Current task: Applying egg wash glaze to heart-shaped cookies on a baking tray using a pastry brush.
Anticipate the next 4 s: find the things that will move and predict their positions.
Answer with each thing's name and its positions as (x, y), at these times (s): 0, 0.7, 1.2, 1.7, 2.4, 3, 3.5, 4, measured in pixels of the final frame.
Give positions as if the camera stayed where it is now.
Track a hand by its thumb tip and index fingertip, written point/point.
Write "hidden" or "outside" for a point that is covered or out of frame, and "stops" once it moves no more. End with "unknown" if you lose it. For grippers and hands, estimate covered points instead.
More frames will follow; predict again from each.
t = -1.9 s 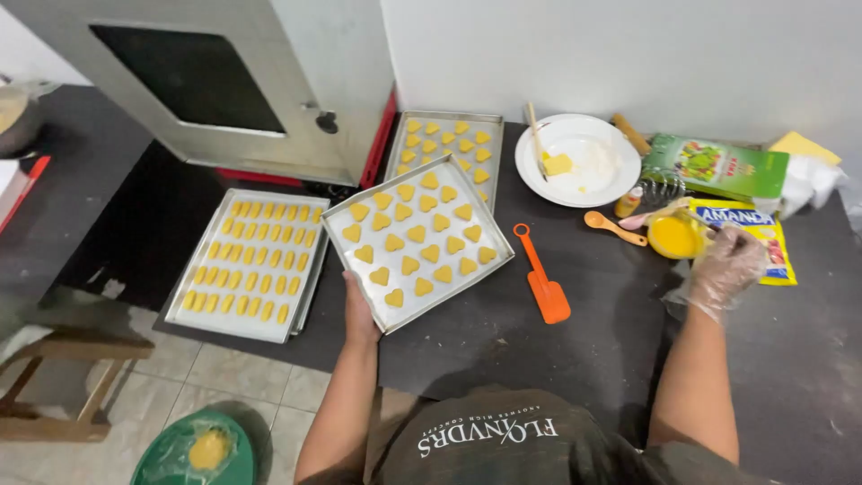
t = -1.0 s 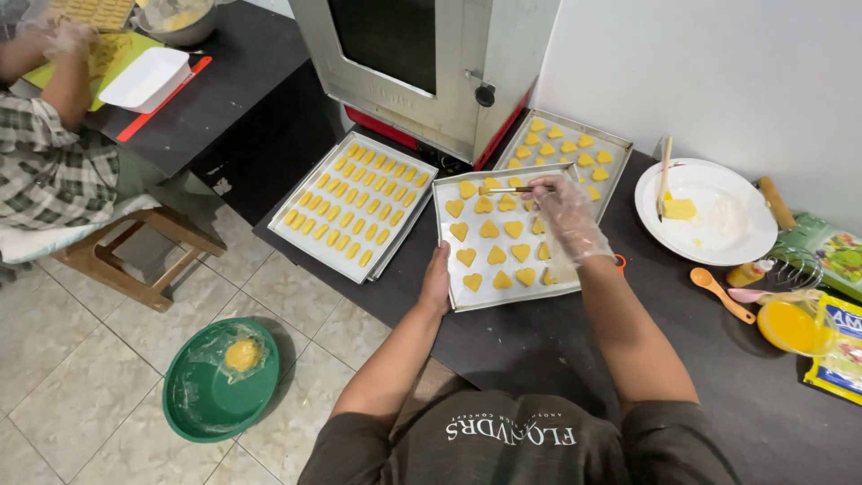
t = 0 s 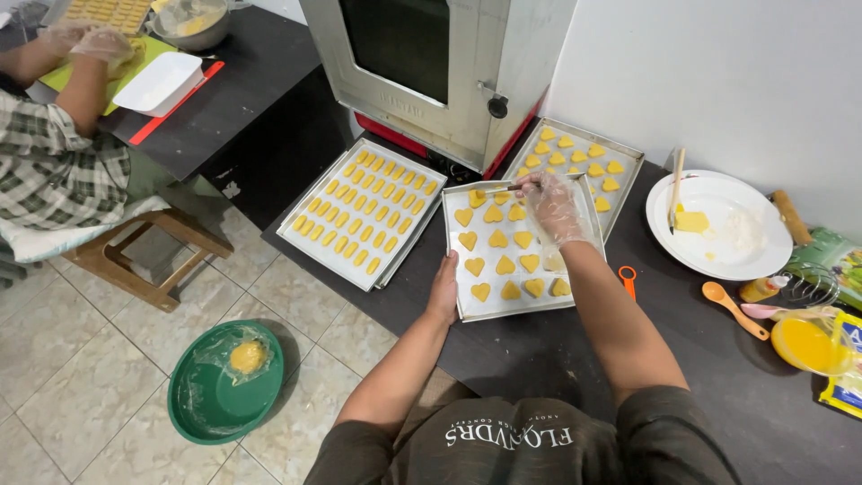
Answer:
thin dark-handled pastry brush: (508, 190) (509, 189) (522, 188) (513, 197) (785, 235) outside (856, 353) (845, 350)
right hand: (523, 185)/(516, 183) (526, 185)/(520, 184) (531, 187)/(524, 185) (522, 191)/(516, 191) (836, 245)/(829, 245) outside outside/(861, 350) (854, 345)/(847, 348)

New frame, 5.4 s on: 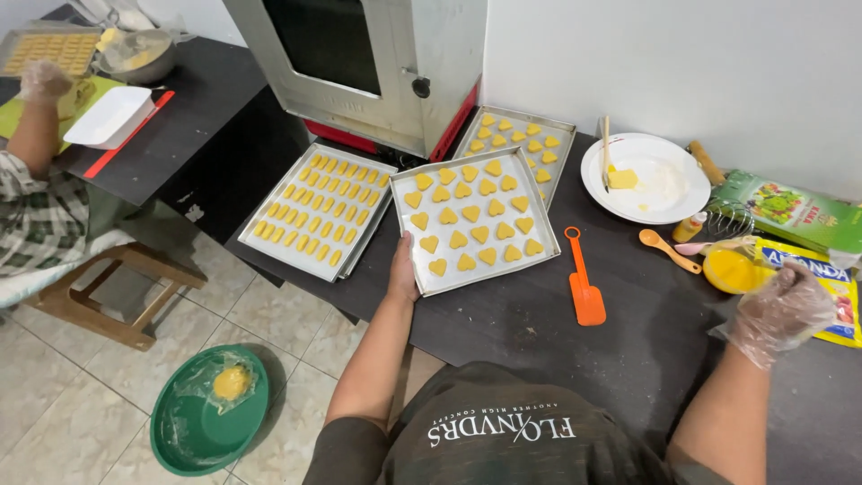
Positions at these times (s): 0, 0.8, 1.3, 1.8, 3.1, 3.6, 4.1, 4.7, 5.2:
thin dark-handled pastry brush: (776, 268) (784, 274) hidden hidden (475, 180) (476, 182) (475, 179) (473, 179) (481, 176)
right hand: (797, 270)/(788, 267) (811, 281)/(798, 279) unknown

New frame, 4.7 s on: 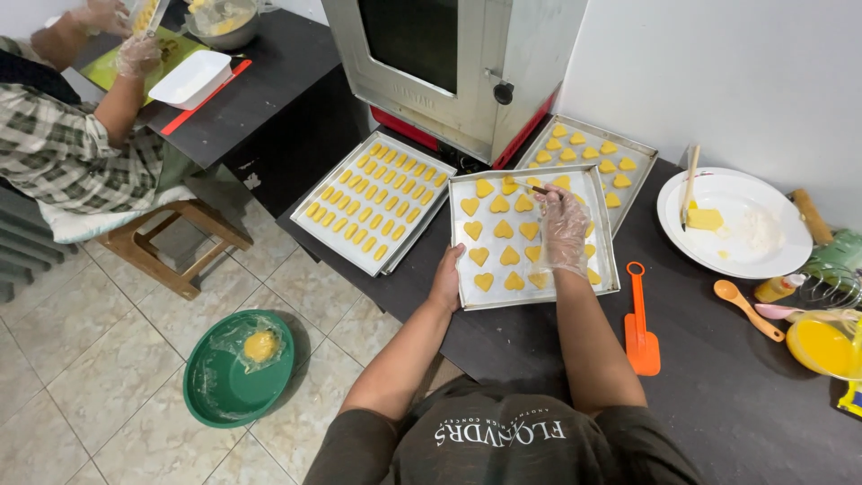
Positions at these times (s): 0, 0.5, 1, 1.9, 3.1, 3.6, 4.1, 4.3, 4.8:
thin dark-handled pastry brush: (539, 190) (548, 188) (557, 188) outside (859, 353) outside outside outside outside
right hand: (549, 188)/(544, 190) (562, 189)/(555, 186) (572, 189)/(565, 185) outside outside outside outside outside outside

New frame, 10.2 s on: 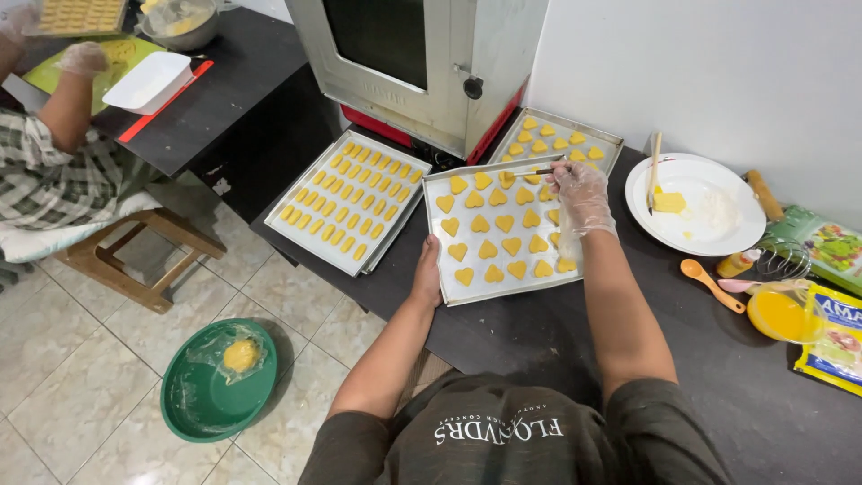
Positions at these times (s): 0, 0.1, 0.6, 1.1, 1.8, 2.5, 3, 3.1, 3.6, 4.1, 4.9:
thin dark-handled pastry brush: (539, 172) (536, 171) (537, 170) (535, 176) (540, 171) (735, 181) outside outside (827, 319) (820, 313) (831, 315)
right hand: (557, 169)/(550, 165) (554, 168)/(547, 164) (551, 167)/(546, 164) (549, 171)/(542, 170) (554, 166)/(548, 164) (782, 182)/(772, 177) outside outside outside/(850, 308) (832, 300)/(828, 310) (853, 304)/(844, 309)

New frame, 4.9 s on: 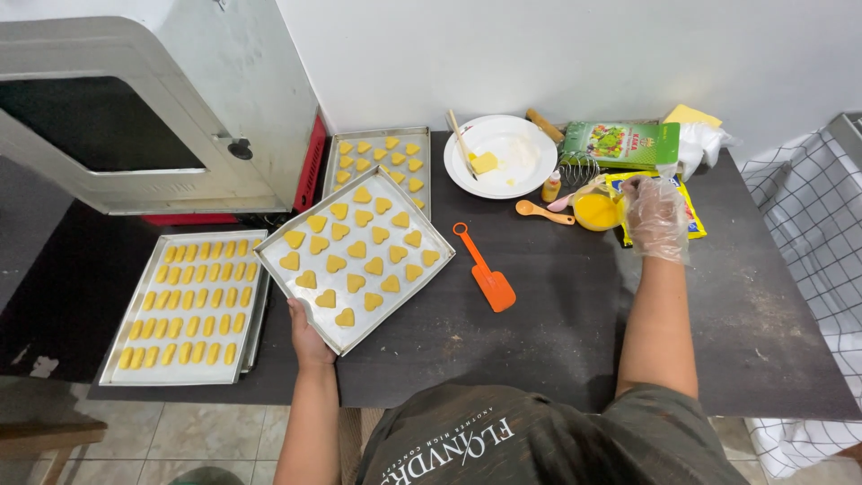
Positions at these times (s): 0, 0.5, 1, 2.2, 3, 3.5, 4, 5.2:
thin dark-handled pastry brush: (624, 195) (624, 194) (625, 194) (628, 179) (382, 174) (385, 173) (389, 166) (393, 178)
right hand: (631, 181)/(629, 187) (630, 181)/(636, 188) (634, 178)/(644, 189) (644, 149)/(635, 163) (375, 164)/(384, 173) (383, 162)/(387, 165) (392, 152)/(400, 155) (387, 168)/(395, 172)

